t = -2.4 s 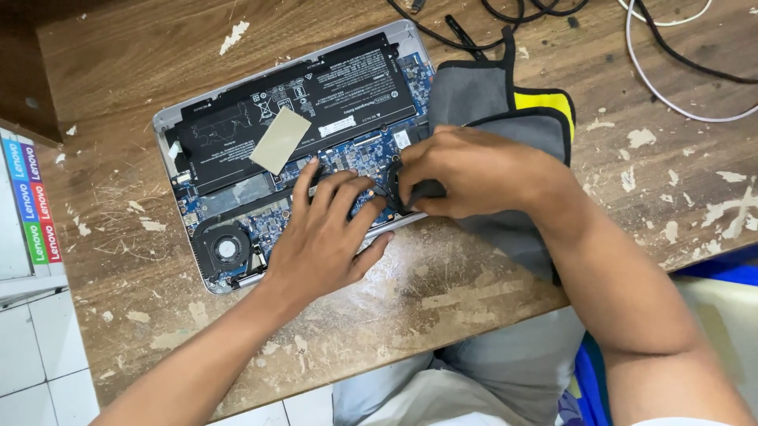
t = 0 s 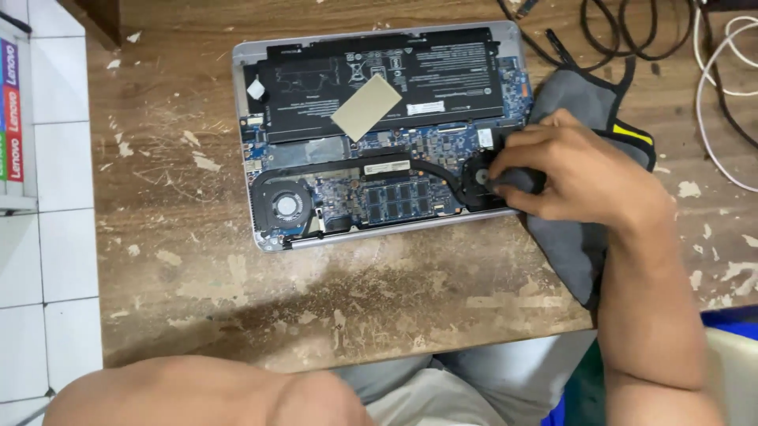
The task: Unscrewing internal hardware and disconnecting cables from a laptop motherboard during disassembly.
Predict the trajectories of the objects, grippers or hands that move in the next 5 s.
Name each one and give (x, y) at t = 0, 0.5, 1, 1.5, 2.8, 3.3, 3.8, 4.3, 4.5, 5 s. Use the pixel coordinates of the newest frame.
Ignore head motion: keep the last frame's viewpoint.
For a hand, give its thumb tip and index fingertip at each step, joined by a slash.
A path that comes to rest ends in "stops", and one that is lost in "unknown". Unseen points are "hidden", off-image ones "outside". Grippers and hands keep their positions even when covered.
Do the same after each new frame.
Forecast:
gray and yellow microfiber cloth: (583, 160) (590, 165) (592, 164) (593, 165) (583, 176) (598, 177) (619, 210) (657, 220) (653, 204) (653, 204)
yellow toothbrush: hidden hidden hidden hidden hidden hidden (598, 190) (598, 190) (598, 190) (610, 146)
left hand: (393, 391)/(401, 421) (466, 215)/(472, 199) (466, 220)/(463, 202) (462, 220)/(459, 203) (463, 221)/(456, 204) (462, 220)/(460, 201) (469, 221)/(466, 198) (477, 230)/(489, 184) (474, 235)/(493, 181) (464, 236)/(486, 188)
right hand: (500, 191)/(493, 180) (495, 187)/(487, 180) (490, 188)/(478, 177) (501, 198)/(489, 190) (483, 199)/(475, 190) (503, 206)/(490, 200) (579, 174)/(582, 178) (599, 186)/(589, 185) (566, 174)/(603, 185) (560, 157)/(588, 159)

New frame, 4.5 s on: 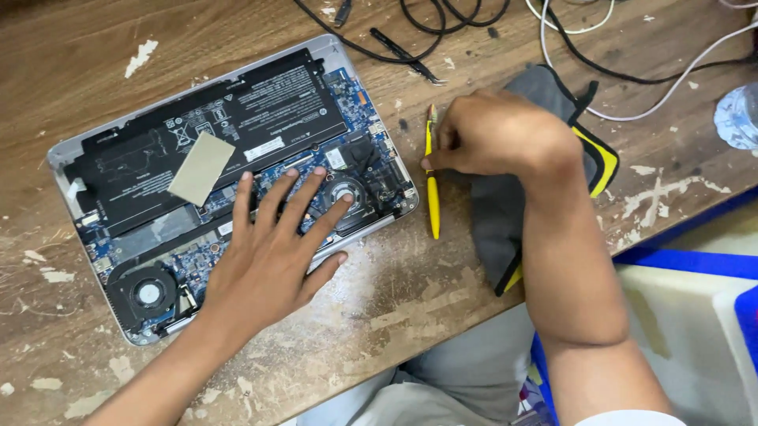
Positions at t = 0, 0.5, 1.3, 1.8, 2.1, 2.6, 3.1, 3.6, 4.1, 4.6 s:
open silver laptop: (232, 187) (232, 187) (176, 274) stops
yellow toothbrush: (431, 175) (424, 140) (315, 200) (320, 190) (316, 199) (318, 214) (318, 212) (319, 214) (325, 213) (322, 202)
left hand: (346, 258)/(346, 200) (337, 262)/(344, 207) (295, 248)/(259, 223) (304, 255)/(280, 211) (306, 255)/(282, 212) (301, 254)/(282, 215) (300, 253)/(280, 214) (302, 254)/(281, 214) (309, 262)/(284, 213) (312, 275)/(305, 251)
right hand: (430, 165)/(468, 166) (418, 151)/(441, 146) (358, 191)/(345, 199) (336, 189)/(356, 188) (338, 195)/(363, 189) (344, 210)/(360, 202) (344, 206)/(356, 199) (343, 204)/(355, 200) (339, 208)/(355, 196) (347, 196)/(360, 182)

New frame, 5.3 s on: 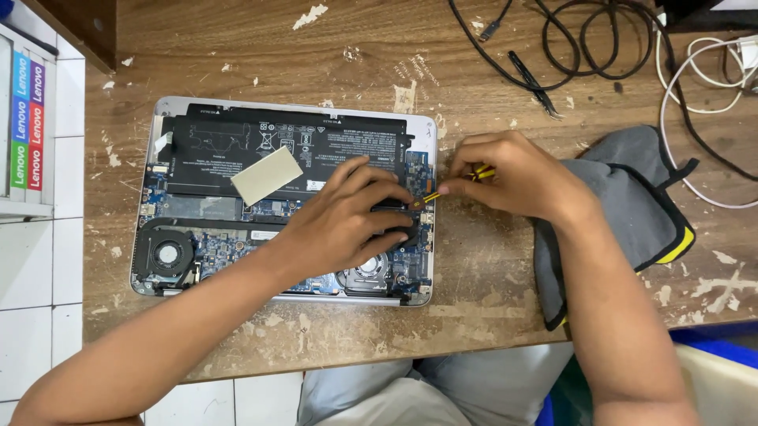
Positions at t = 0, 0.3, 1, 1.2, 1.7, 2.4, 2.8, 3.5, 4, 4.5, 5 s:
yellow toothbrush: (455, 185) (451, 171) (447, 170) (446, 170) (447, 174) (432, 185) stops
left hand: (406, 238)/(406, 228) (402, 216)/(402, 205) (398, 207)/(393, 201) (399, 204)/(395, 199) (399, 206)/(391, 196) (396, 205)/(388, 197) (390, 207)/(387, 195) stops
right hand: (445, 192)/(452, 184) (446, 173)/(451, 171) (442, 171)/(449, 172) (441, 171)/(448, 173) (426, 197)/(424, 184) (414, 209)/(406, 193) (416, 209)/(408, 193) (418, 202)/(408, 190) stops

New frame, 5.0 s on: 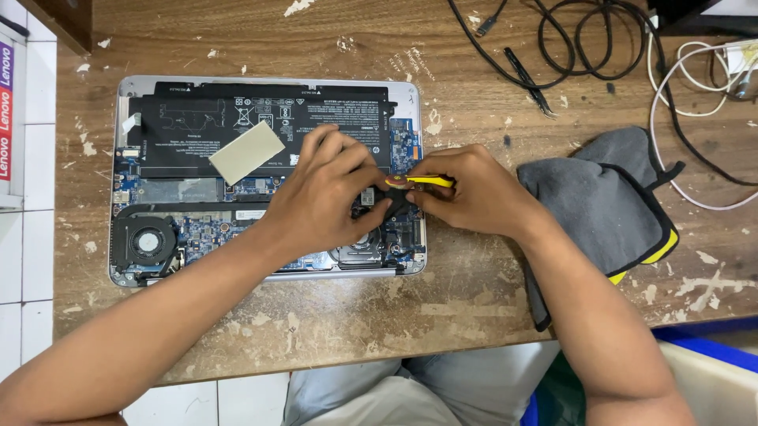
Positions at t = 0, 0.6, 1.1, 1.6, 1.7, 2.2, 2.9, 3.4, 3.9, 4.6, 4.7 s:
yellow toothbrush: (431, 181) (433, 179) (431, 182) (429, 181) (428, 180) (429, 179) (442, 169) (437, 172) (430, 181) stops
left hand: (382, 200)/(380, 191) (382, 200)/(380, 191) (382, 201)/(380, 191) (381, 199)/(379, 190) (383, 200)/(381, 190) (381, 198)/(382, 190) (360, 199)/(380, 180) (374, 203)/(379, 192) stops
right hand: (413, 199)/(403, 186) (415, 197)/(405, 183) (411, 198)/(400, 186) (409, 194)/(398, 185) (410, 193)/(400, 184) (409, 193)/(399, 184) (426, 182)/(410, 167) (419, 187)/(405, 173) (406, 198)/(398, 187) stops

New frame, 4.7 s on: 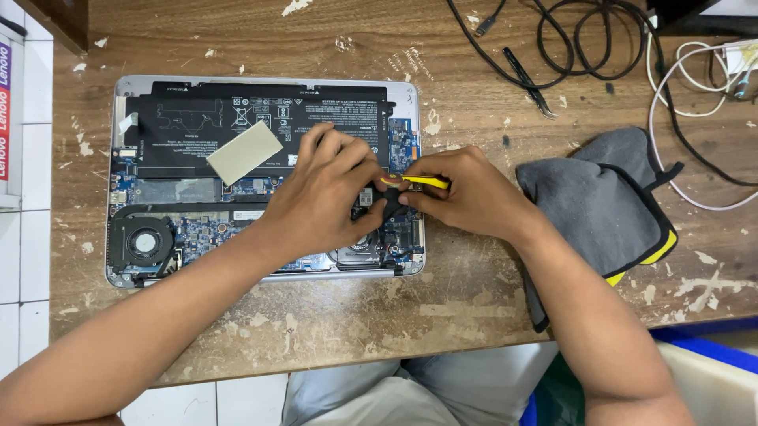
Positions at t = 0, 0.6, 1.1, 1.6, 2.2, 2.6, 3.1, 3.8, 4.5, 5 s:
yellow toothbrush: (426, 180) (426, 181) (427, 182) (427, 182) (452, 157) (446, 153) (442, 171) (439, 183) (438, 176) (437, 173)
left hand: (376, 202)/(375, 193) (377, 202)/(374, 193) (378, 201)/(375, 196) (380, 199)/(375, 195) (377, 203)/(390, 201) (377, 206)/(394, 201) (383, 216)/(390, 215) (384, 233)/(380, 232) (389, 224)/(385, 224) (389, 226)/(385, 225)
right hand: (408, 199)/(396, 186) (405, 200)/(395, 185) (406, 199)/(396, 185) (406, 199)/(393, 185) (422, 161)/(425, 156) (437, 143)/(451, 159) (433, 170)/(452, 180) (430, 183)/(455, 194) (429, 180)/(459, 187) (429, 175)/(457, 184)

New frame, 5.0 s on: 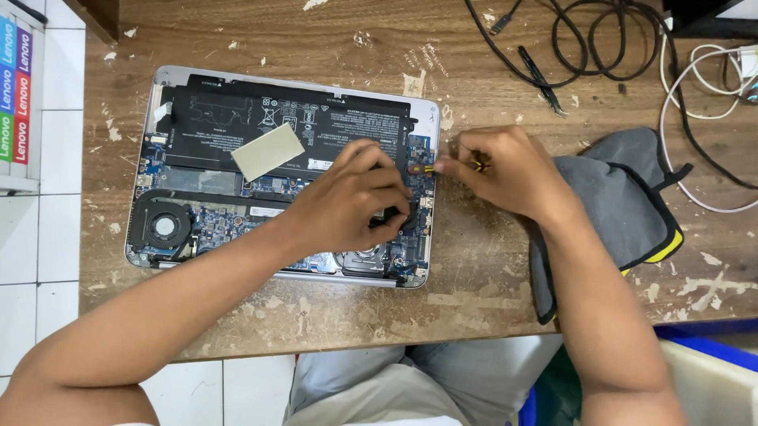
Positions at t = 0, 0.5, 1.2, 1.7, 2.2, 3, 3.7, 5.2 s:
yellow toothbrush: (450, 167) (451, 170) (451, 158) (451, 160) (459, 172) (463, 163) (460, 159) (476, 123)
left hand: (402, 216)/(398, 215) (401, 217)/(400, 214) (404, 215)/(402, 212) (403, 216)/(401, 213) (412, 216)/(419, 149) (419, 223)/(427, 131) (425, 230)/(430, 140) (406, 217)/(415, 174)
right hand: (442, 168)/(469, 178) (445, 176)/(475, 182) (447, 156)/(472, 167) (444, 159)/(469, 174) (451, 169)/(474, 179) (450, 160)/(479, 172) (448, 157)/(475, 172) (464, 125)/(469, 117)

